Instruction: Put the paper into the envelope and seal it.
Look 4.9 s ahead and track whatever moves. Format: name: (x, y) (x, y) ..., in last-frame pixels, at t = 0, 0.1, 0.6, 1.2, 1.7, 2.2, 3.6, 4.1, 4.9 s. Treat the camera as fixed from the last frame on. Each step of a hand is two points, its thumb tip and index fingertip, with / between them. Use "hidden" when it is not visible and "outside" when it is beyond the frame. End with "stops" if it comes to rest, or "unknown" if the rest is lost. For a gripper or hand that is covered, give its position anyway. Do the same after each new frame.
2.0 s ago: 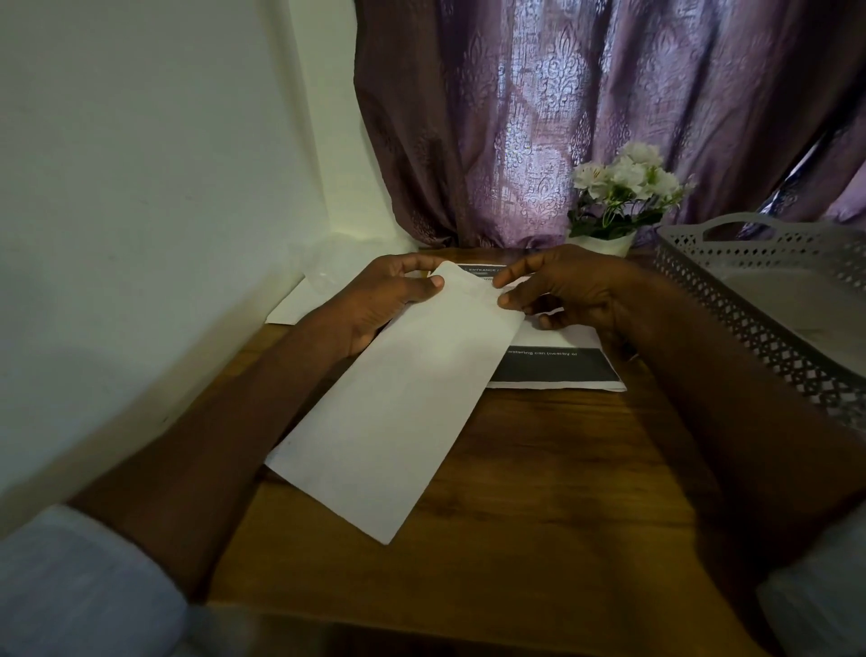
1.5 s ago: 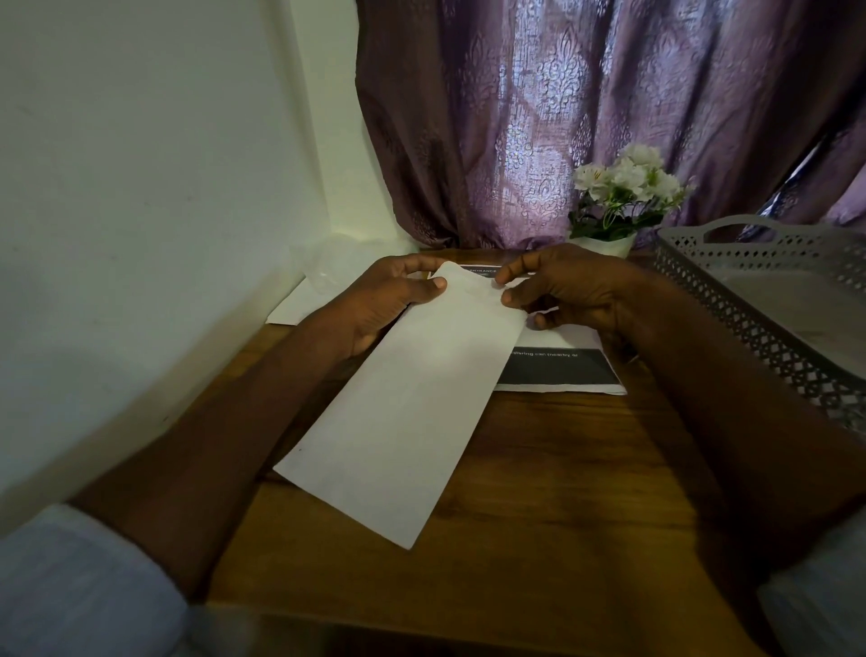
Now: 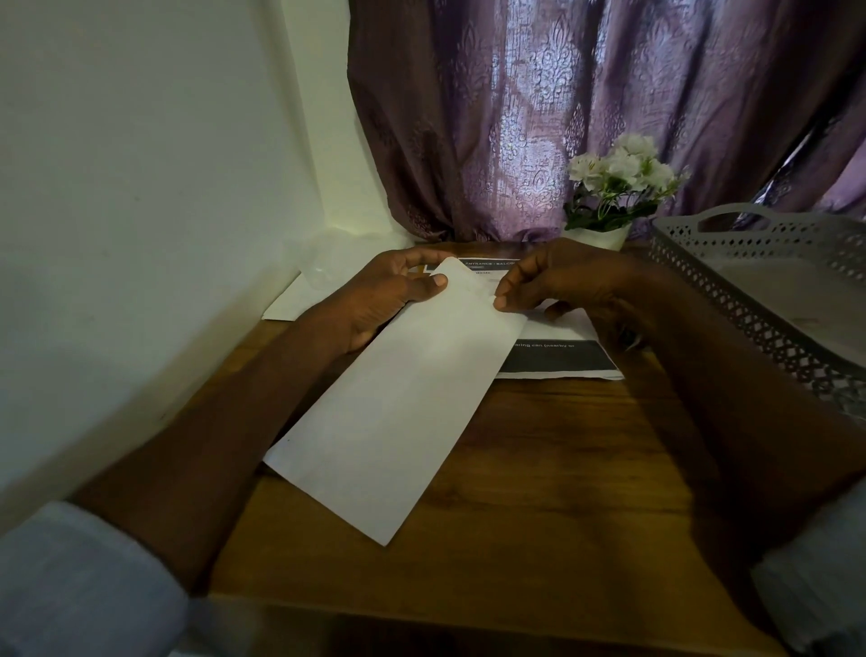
white envelope: (403, 397) (403, 397) (402, 399) (404, 406) (428, 393) (451, 396) (479, 409) (477, 389) (434, 364)
left hand: (446, 279)/(449, 262) (447, 280)/(452, 262) (448, 275)/(458, 260) (445, 272)/(452, 262) (428, 273)/(436, 258) (418, 254)/(434, 261) (414, 216)/(425, 234) (425, 243)/(428, 249) (341, 363)/(331, 343)
right hand: (497, 305)/(495, 300) (496, 304)/(496, 300) (494, 281)/(492, 277) (477, 245)/(483, 281) (475, 279)/(477, 269) (480, 273)/(473, 261) (479, 263)/(479, 246) (461, 264)/(458, 255) (528, 375)/(501, 347)

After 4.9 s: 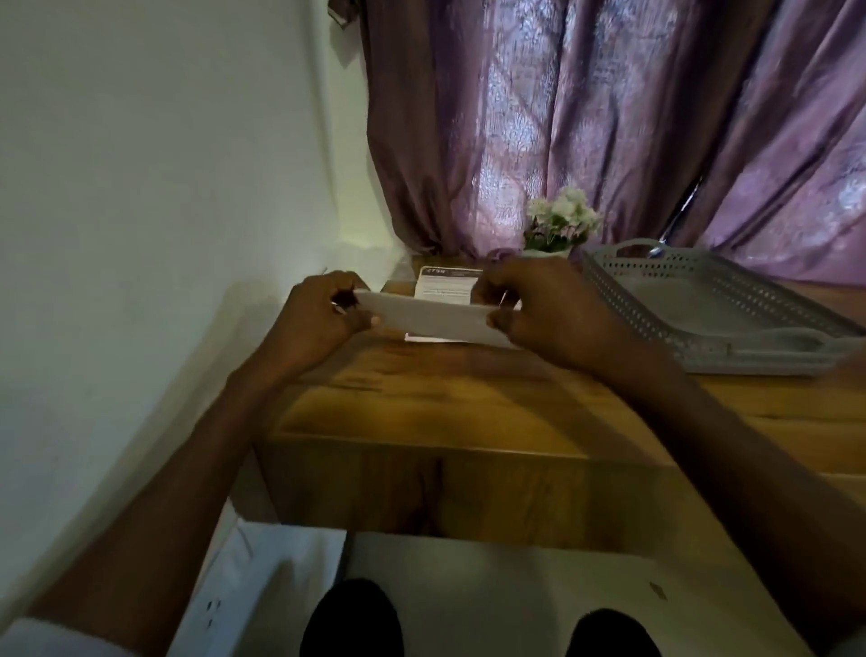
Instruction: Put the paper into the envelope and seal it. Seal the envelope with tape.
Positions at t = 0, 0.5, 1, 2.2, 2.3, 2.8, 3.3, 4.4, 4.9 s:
white envelope: (436, 318) (428, 389) (475, 385) stops
small roll of patterned tape: hidden (571, 324) (571, 324) hidden hidden (528, 280) (513, 274) hidden hidden
left hand: (375, 320)/(370, 308) (401, 352)/(403, 329) (414, 380)/(406, 346) (502, 276)/(497, 279) (514, 279)/(507, 274) (491, 258)/(504, 256) (500, 259)/(507, 257) (507, 268)/(509, 265) (510, 259)/(511, 260)
right hand: (490, 321)/(475, 305) (433, 359)/(436, 348) (482, 386)/(483, 355) (545, 309)/(581, 270) (549, 308)/(579, 274) (522, 293)/(528, 250) (504, 286)/(513, 233) (511, 266)/(510, 266) (520, 258)/(517, 264)

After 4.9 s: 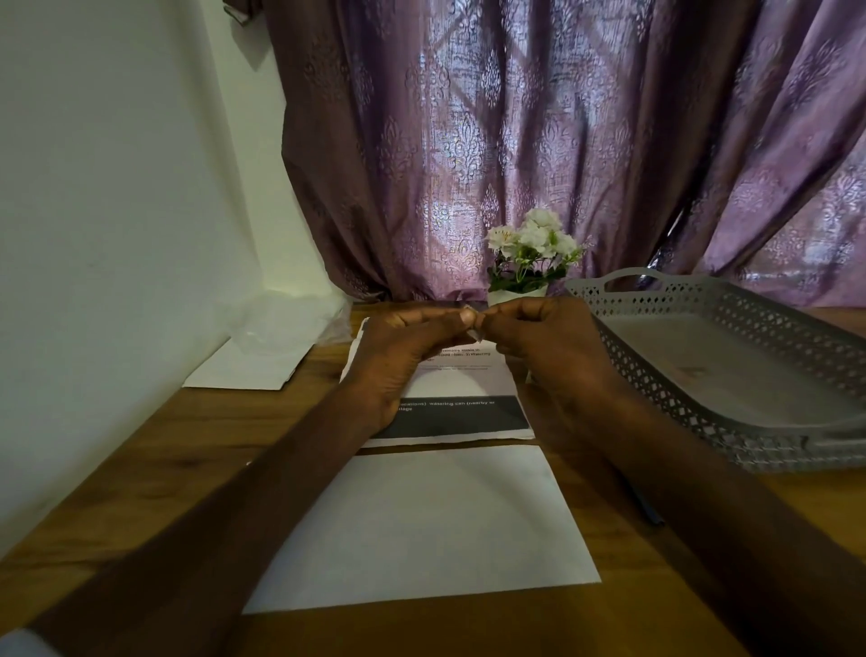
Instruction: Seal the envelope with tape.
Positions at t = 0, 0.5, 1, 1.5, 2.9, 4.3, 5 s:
small stamp-like piece of tape: (474, 328) (475, 327) (473, 323) (472, 330) (464, 311) (472, 322) (498, 362)
left hand: (465, 312)/(468, 312) (467, 315)/(466, 312) (459, 307)/(458, 313) (462, 316)/(466, 308) (457, 306)/(456, 311) (471, 320)/(469, 320) (484, 356)/(478, 352)
right hand: (479, 311)/(475, 321) (478, 311)/(476, 324) (475, 313)/(474, 325) (472, 317)/(472, 326) (470, 307)/(472, 316) (478, 314)/(485, 335) (494, 339)/(484, 334)

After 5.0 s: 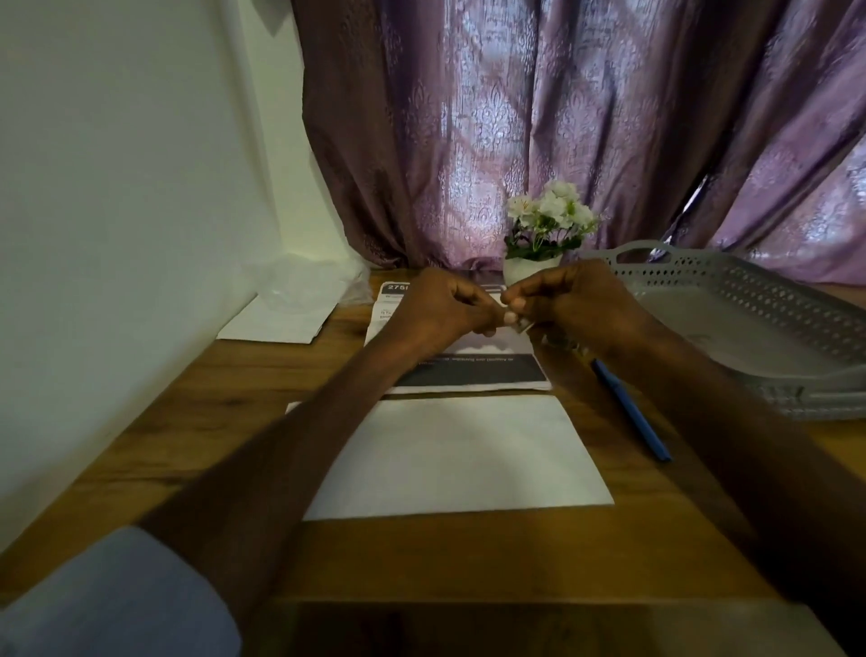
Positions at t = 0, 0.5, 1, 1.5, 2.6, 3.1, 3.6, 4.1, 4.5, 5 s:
small stamp-like piece of tape: (521, 322) (562, 398) (593, 484) (587, 490) (588, 493) (585, 484) (584, 490) (592, 484) (592, 484) (606, 467)
left hand: (507, 317)/(502, 314) (513, 308)/(498, 344) (571, 435)/(566, 424) (559, 432)/(572, 418) (557, 431)/(574, 421) (573, 454)/(570, 426) (577, 454)/(576, 428) (560, 442)/(570, 425) (581, 386)/(551, 404) (328, 461)/(252, 471)
right hand: (518, 301)/(509, 296) (561, 380)/(556, 378) (586, 465)/(590, 463) (581, 472)/(584, 467) (577, 471)/(573, 456) (589, 451)/(600, 445) (584, 483)/(607, 486) (587, 465)/(600, 479) (615, 443)/(613, 445) (572, 452)/(600, 471)

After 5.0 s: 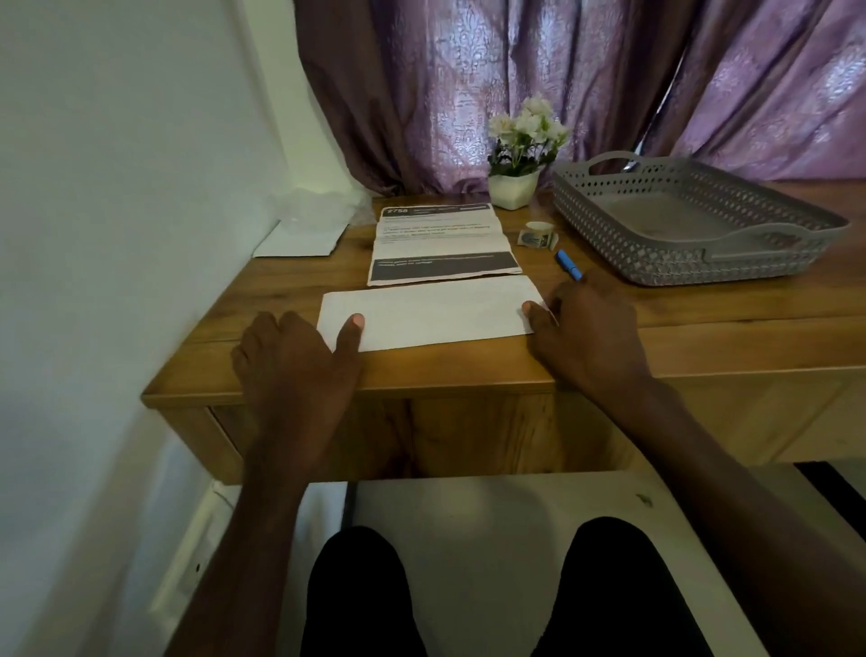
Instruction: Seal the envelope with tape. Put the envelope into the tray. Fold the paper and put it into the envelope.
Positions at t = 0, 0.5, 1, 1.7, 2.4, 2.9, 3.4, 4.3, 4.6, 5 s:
white envelope: (436, 313) (439, 313) (463, 180) (643, 127) (625, 227) (622, 222) (636, 222) stops
printed paper sheet with dark bands: (440, 242) (440, 242) (440, 242) (440, 242) (440, 242) (440, 242) (440, 242) (421, 226) (423, 219) (426, 199)
small stamp-like piece of tape: (543, 299) (548, 275) (553, 246) (652, 214) hidden hidden hidden hidden hidden hidden
left hand: (353, 315)/(300, 332) (342, 300)/(314, 284) (368, 182)/(362, 174) (553, 55)/(549, 48) (578, 175)/(574, 176) (584, 179)/(585, 175) (441, 175)/(435, 185) (394, 206)/(382, 213) (394, 195)/(387, 199) (373, 174)/(373, 179)
right hand: (527, 301)/(548, 315) (534, 308)/(548, 313) (530, 170)/(520, 165) (688, 108)/(683, 103) (644, 238)/(639, 213) (629, 234)/(627, 215) (516, 150)/(505, 155) (438, 227)/(449, 235) (436, 229)/(449, 237) (462, 170)/(478, 158)

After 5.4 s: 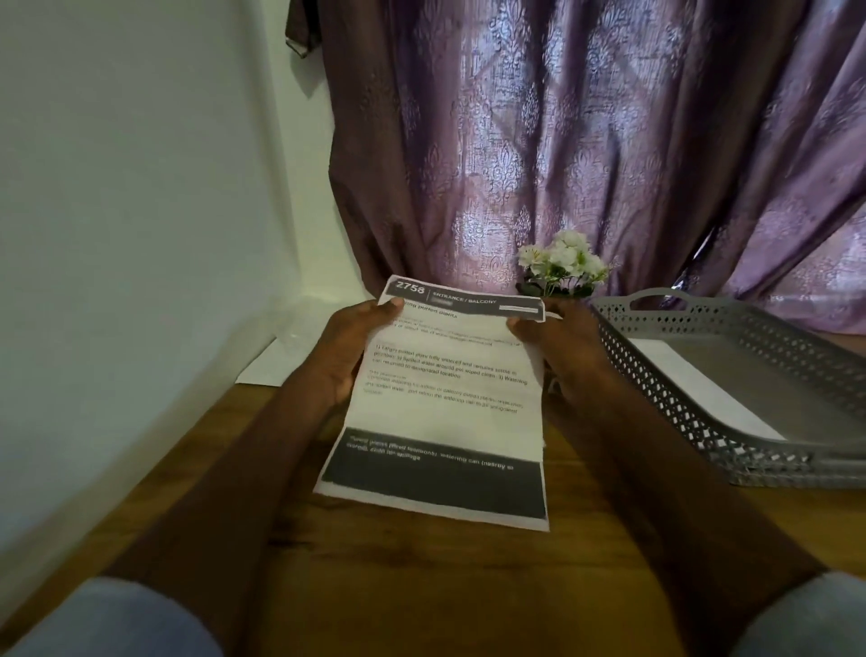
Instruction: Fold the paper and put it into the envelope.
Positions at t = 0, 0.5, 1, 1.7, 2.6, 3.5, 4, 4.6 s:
printed paper sheet with dark bands: (449, 393) (451, 385) (443, 391) (450, 363) (451, 366) (449, 353) (445, 320) (446, 333)
left hand: (402, 311)/(411, 318) (392, 319)/(392, 312) (386, 322)/(392, 314) (371, 307)/(385, 313) (370, 318)/(382, 313) (342, 275)/(372, 307) (384, 309)/(382, 316) (368, 315)/(379, 312)
right hand: (509, 324)/(520, 308) (528, 320)/(528, 307) (524, 314)/(512, 318) (512, 319)/(516, 317) (526, 316)/(514, 313) (510, 322)/(515, 313) (509, 324)/(512, 322) (522, 319)/(514, 316)

